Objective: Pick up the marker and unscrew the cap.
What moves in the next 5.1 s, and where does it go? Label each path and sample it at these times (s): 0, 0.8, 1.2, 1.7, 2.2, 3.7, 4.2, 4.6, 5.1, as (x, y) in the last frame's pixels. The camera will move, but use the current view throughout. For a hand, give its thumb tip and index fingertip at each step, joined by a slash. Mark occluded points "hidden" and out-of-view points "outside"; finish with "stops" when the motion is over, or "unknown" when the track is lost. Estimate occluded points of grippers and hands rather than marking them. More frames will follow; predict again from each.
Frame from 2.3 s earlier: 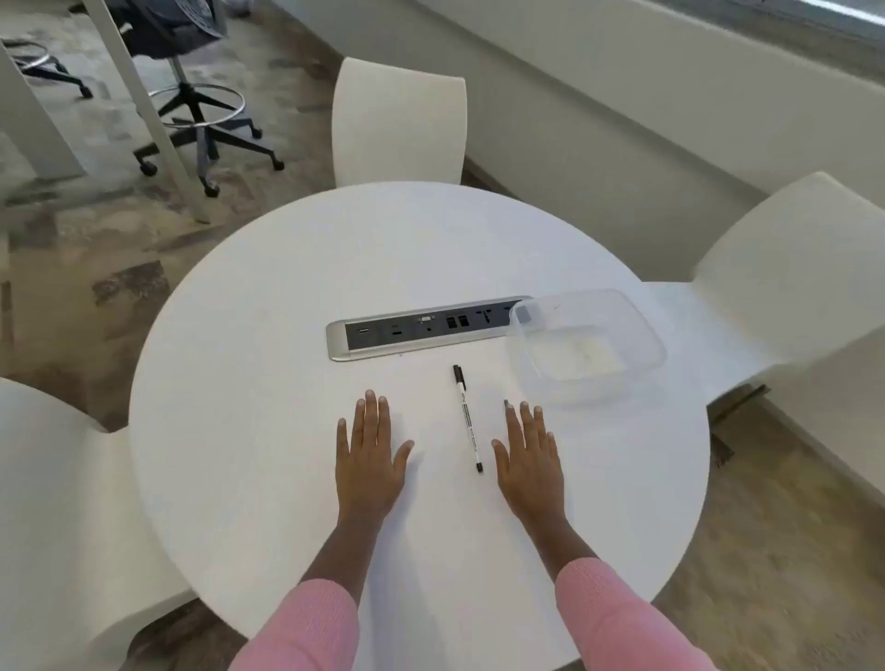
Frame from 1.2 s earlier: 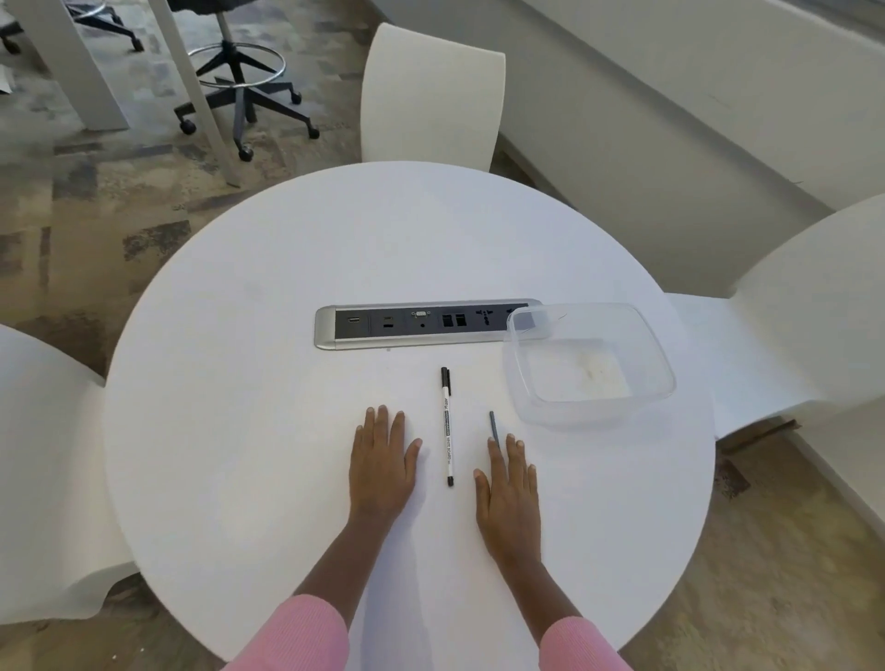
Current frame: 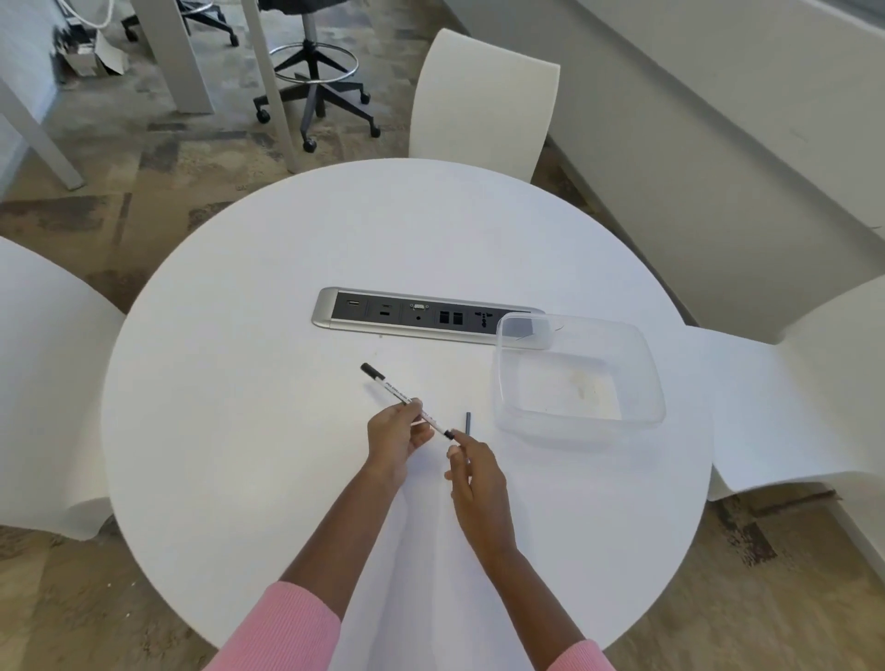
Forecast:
white marker with black cap: (405, 400) (385, 375) (364, 357) (362, 353) (360, 353) (354, 361) (350, 350) stops
short black end plug: (449, 434) hidden hidden (418, 394) (420, 394) (426, 388) (422, 382) stops
left hand: (421, 402)/(425, 409) (392, 391)/(408, 382) (386, 379)/(393, 376) (388, 363)/(389, 360) (392, 363)/(392, 356) (392, 362)/(393, 360) (388, 348)/(391, 350) stops
right hand: (456, 447)/(446, 432) (385, 438)/(372, 454) (406, 422)/(391, 439) (431, 402)/(417, 409) (434, 380)/(427, 415) (444, 372)/(433, 408) (436, 358)/(432, 405) (431, 366)/(419, 401) (433, 360)/(429, 400)

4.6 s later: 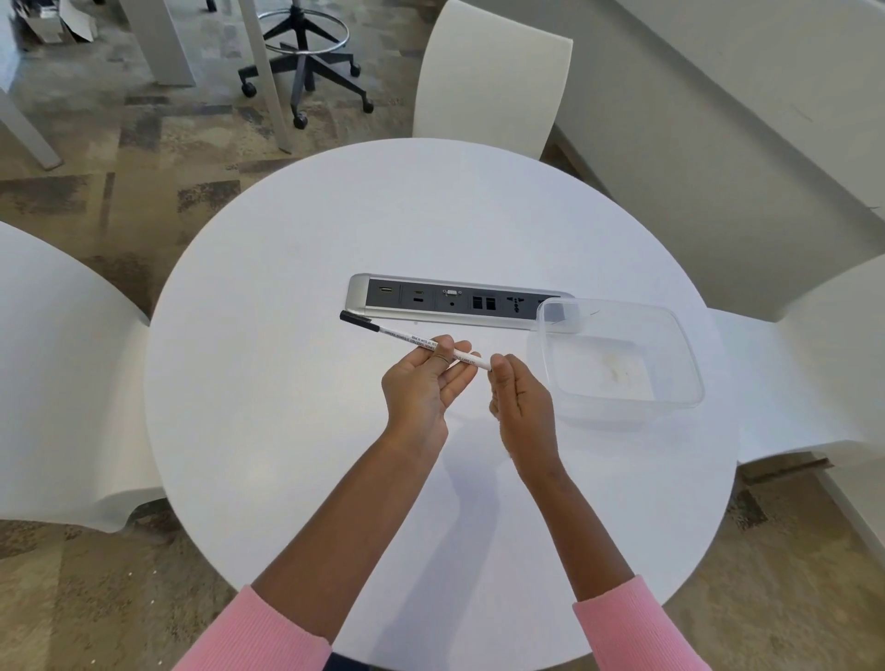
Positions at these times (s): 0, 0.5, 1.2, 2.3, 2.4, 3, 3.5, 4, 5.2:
white marker with black cap: (416, 340) (417, 337) (418, 333) (414, 329) (415, 330) (414, 328) (413, 325) (412, 328) (418, 322)
right hand: (499, 354)/(492, 390) (499, 349)/(503, 388) (500, 348)/(501, 383) (493, 357)/(491, 369) (491, 363)/(493, 363) (492, 351)/(478, 363) (490, 352)/(484, 351) (491, 356)/(484, 358) (491, 354)/(488, 351)

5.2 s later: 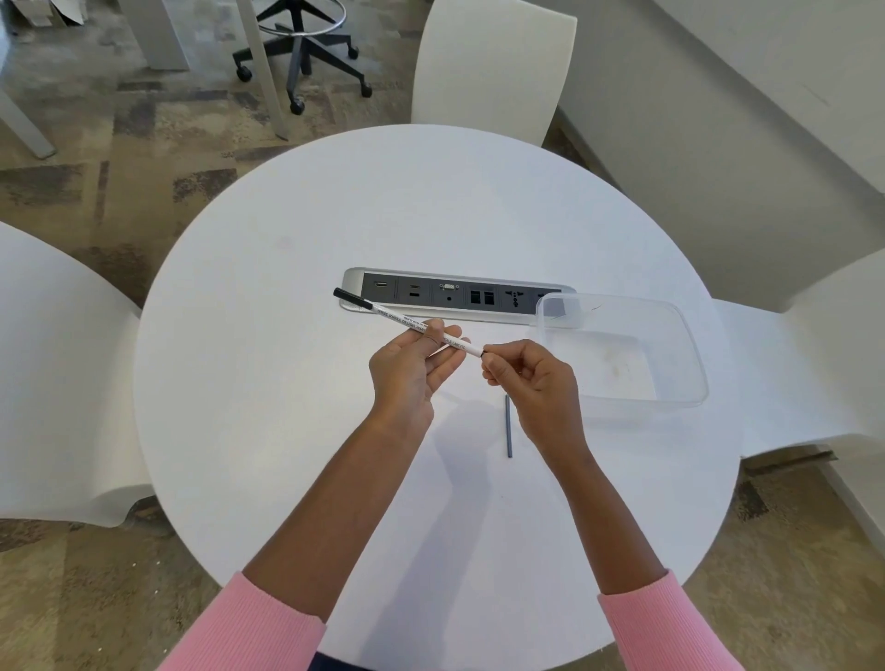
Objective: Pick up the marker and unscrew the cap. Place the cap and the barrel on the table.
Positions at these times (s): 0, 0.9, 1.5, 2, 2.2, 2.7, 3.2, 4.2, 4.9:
white marker with black cap: (409, 322) (407, 314) (413, 320) (407, 325) (405, 322) (413, 326) (409, 323) (377, 326) (385, 349)
short black end plug: hidden hidden hidden hidden hidden (472, 380) (476, 386) (482, 393) (480, 406)
left hand: (443, 325)/(449, 323) (450, 326)/(463, 317) (458, 337)/(464, 336) (451, 339)/(456, 343) (449, 340)/(454, 345) (458, 341)/(460, 346) (458, 345)/(459, 344) (417, 333)/(420, 338) (422, 358)/(426, 361)
right hand: (487, 355)/(483, 352) (475, 353)/(468, 356) (474, 368)/(473, 372) (463, 365)/(457, 379) (457, 362)/(459, 381) (469, 376)/(478, 379) (466, 354)/(464, 395) (491, 399)/(486, 409) (482, 414)/(485, 423)

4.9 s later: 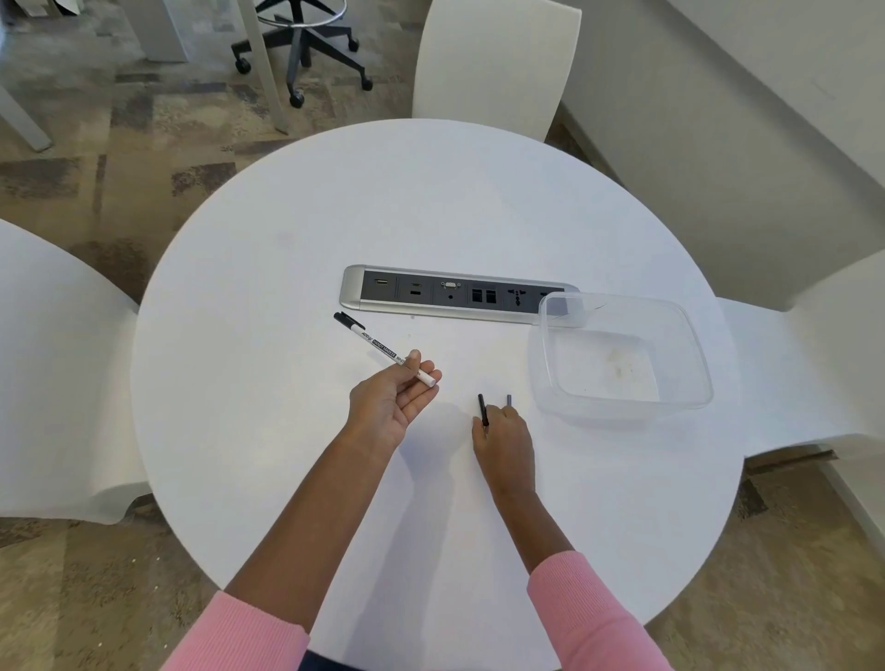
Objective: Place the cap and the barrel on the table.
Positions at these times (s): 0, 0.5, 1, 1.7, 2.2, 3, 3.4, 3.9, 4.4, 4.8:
white marker with black cap: (386, 350) (416, 359) (497, 366) (482, 398) (497, 398) (487, 412) (518, 397) (527, 327) (472, 393) (466, 397)
dark ink cartridge: hidden hidden hidden hidden hidden hidden (458, 426) (435, 413) stops
left hand: (423, 359)/(427, 362) (435, 366)/(446, 379) (427, 377)/(463, 396) (403, 387)/(456, 402) (407, 413)/(393, 383) (403, 423)/(388, 406) stops
right hand: (483, 415)/(487, 424) (470, 392)/(456, 412) (466, 367)/(462, 375) (448, 405)/(448, 409) (477, 404)/(474, 402) (468, 415)/(464, 414) (492, 399)/(489, 401) (500, 337)/(497, 349) (465, 413)/(476, 412) (458, 415)/(473, 403)

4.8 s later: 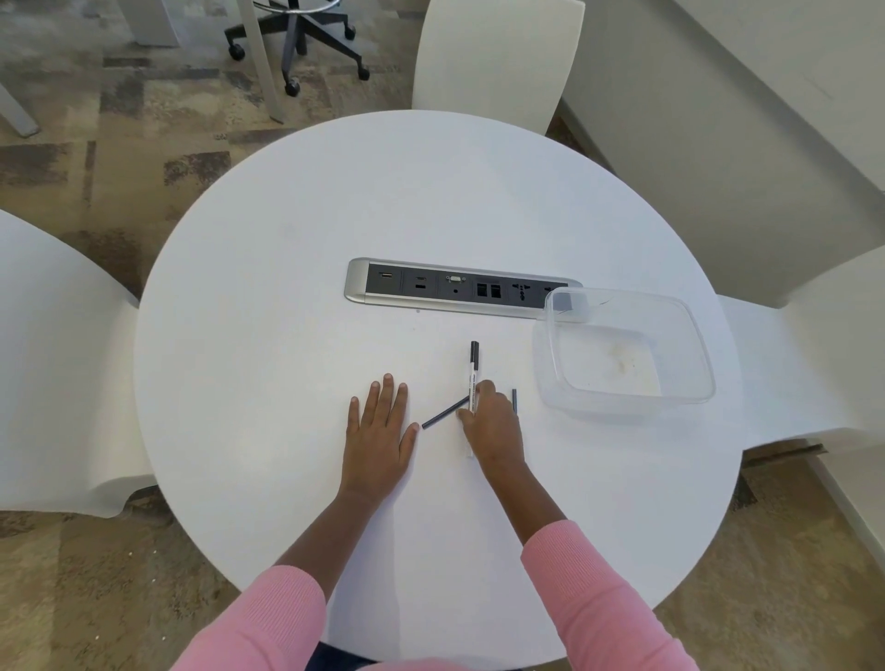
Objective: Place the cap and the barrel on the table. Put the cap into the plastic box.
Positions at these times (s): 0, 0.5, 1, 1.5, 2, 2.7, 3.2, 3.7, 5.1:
dark ink cartridge: (447, 412) (447, 412) (447, 412) (433, 408) (474, 363) (602, 356) (599, 376) stops
blue-grey ink cartridge: (514, 404) (514, 404) (514, 404) (514, 404) (514, 404) (514, 404) (514, 404) (514, 404) (536, 440)
left hand: (408, 413)/(395, 395) (406, 423)/(396, 389) (406, 414)/(396, 391) (406, 414)/(395, 390) (405, 416)/(395, 392) (431, 424)/(417, 402) (432, 423)/(418, 401) (432, 423)/(419, 400) (470, 397)/(452, 398)
right hand: (465, 409)/(479, 397) (474, 405)/(478, 395) (464, 401)/(474, 377) (450, 405)/(444, 400) (489, 361)/(480, 356) (621, 351)/(612, 348) (606, 348)/(601, 345) (564, 394)/(550, 391) (536, 449)/(532, 441)

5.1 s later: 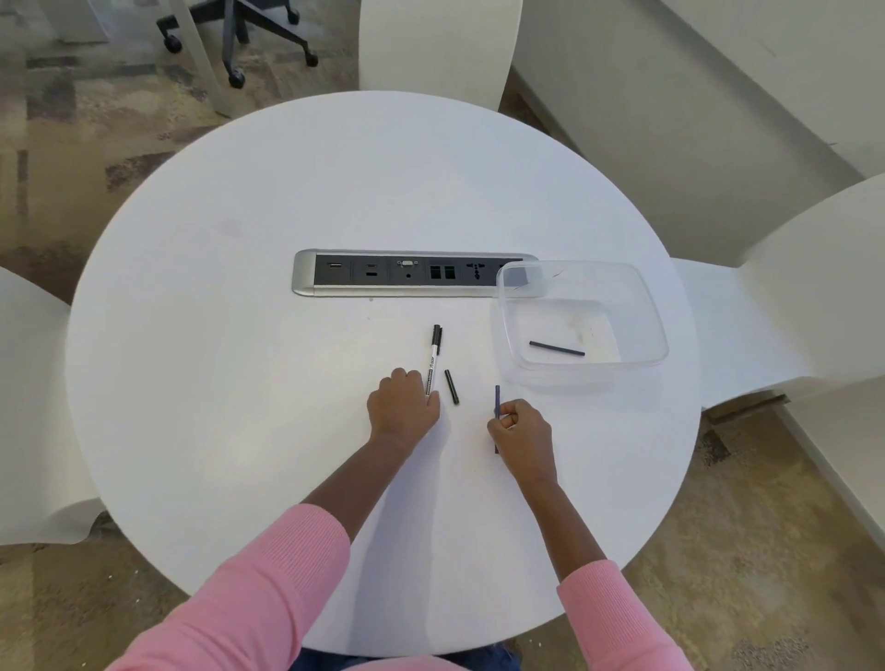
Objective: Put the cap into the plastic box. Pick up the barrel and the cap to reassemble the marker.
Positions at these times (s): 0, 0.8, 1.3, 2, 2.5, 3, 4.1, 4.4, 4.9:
white marker with black cap: (430, 376) (393, 355) (392, 362) (384, 362) (372, 363) stops
short black end plug: (452, 387) (452, 387) (452, 387) (452, 387) (453, 389) (442, 361) (438, 371) stops
blue-grey ink cartridge: (496, 418) (479, 357) (472, 357) hidden hidden hidden hidden hidden hidden
left hand: (429, 382)/(412, 385) (406, 349)/(410, 361) (412, 353)/(416, 364) (401, 350)/(407, 360) (388, 354)/(397, 361) (388, 355)/(393, 365) (387, 360)/(398, 370) stops
right hand: (497, 427)/(493, 419) (476, 359)/(474, 355) (470, 361)/(467, 354) (466, 397)/(459, 382) (466, 396)/(465, 394) (458, 364)/(452, 362) (454, 375)/(448, 367) (450, 375)/(445, 372) (448, 382)/(444, 367)

